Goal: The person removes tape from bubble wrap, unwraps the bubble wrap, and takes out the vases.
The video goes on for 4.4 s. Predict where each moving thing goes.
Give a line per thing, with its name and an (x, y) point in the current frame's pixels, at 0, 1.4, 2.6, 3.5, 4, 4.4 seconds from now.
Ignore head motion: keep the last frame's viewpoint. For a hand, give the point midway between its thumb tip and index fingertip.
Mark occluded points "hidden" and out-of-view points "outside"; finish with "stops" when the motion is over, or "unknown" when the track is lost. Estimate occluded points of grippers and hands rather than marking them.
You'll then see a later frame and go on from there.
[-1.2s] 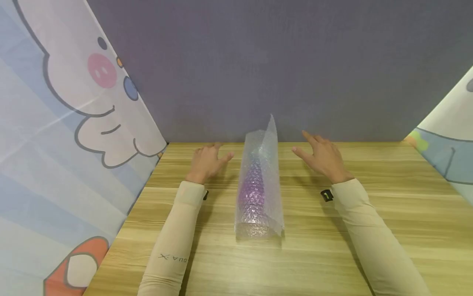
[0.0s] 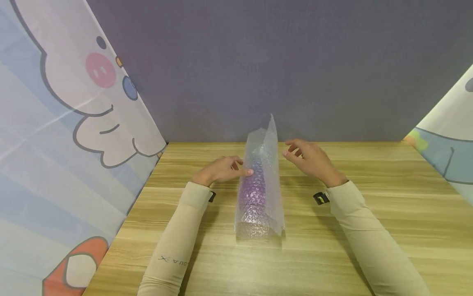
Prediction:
purple and blue glass vase: (254, 184) (263, 183) stops
left hand: (247, 169) (258, 169) (261, 169) stops
right hand: (286, 149) (281, 151) (281, 159) (286, 157) stops

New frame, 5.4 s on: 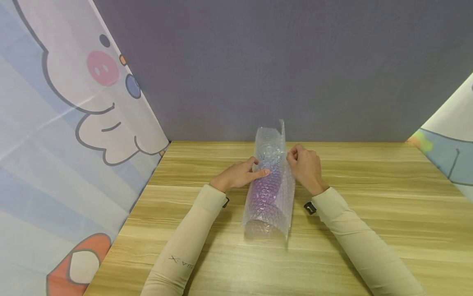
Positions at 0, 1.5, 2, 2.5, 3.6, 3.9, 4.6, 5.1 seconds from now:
clear bubble wrap sheet: (268, 185) (269, 185) (269, 185) (268, 186) (276, 186) stops
left hand: (265, 169) (265, 169) (266, 169) (265, 169) (262, 170) (260, 169) (256, 167) (256, 162)
right hand: (292, 155) (287, 153) (290, 154) (290, 154) (302, 155) (307, 156) (310, 157) (313, 157)

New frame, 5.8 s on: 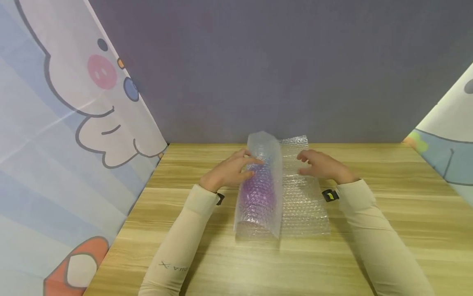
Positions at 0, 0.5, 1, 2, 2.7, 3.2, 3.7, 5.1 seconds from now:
clear bubble wrap sheet: (278, 187) (277, 187) (277, 187) (277, 188) (272, 187) (269, 187) (265, 188) (258, 187)
left hand: (259, 170) (270, 185) (279, 221) (269, 178) (253, 175) (248, 182) (236, 176) (210, 168)
right hand: (300, 165) (288, 184) stops

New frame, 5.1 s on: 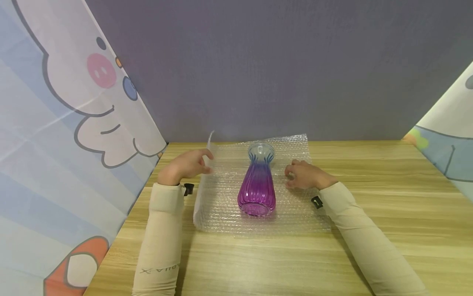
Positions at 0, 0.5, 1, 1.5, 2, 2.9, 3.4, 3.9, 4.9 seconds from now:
left hand: (210, 166) (204, 161) (219, 163) (237, 179) (240, 181) stops
right hand: (288, 184) (288, 183) (288, 183) (288, 184) (288, 183) (274, 163) (265, 169) (261, 171) (261, 174)

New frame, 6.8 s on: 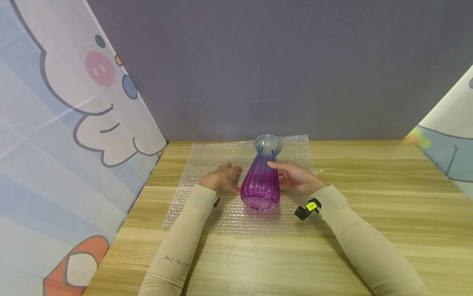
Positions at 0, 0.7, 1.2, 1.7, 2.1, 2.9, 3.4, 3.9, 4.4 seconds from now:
purple and blue glass vase: (262, 174) (265, 169) (271, 161) (277, 156) (279, 154) (282, 150) (289, 148) (295, 145) (300, 141)
right hand: (266, 168) (271, 162) (277, 155) (282, 150) (285, 148) (290, 145) (296, 143) (302, 140) (304, 137)

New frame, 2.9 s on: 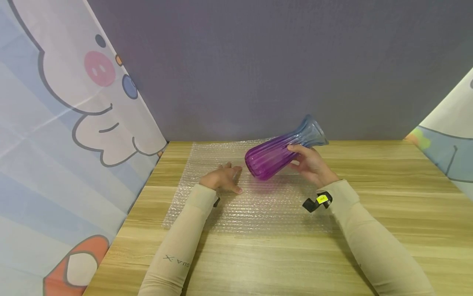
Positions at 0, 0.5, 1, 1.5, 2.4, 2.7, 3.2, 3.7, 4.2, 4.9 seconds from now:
purple and blue glass vase: (282, 150) (289, 148) (295, 145) (300, 141) (307, 139) (309, 138) (313, 135) (321, 133) (331, 131) (338, 134)
right hand: (290, 145) (296, 143) (302, 140) (304, 137) (309, 134) (312, 133) (314, 131) (321, 129) (331, 128) (340, 129)

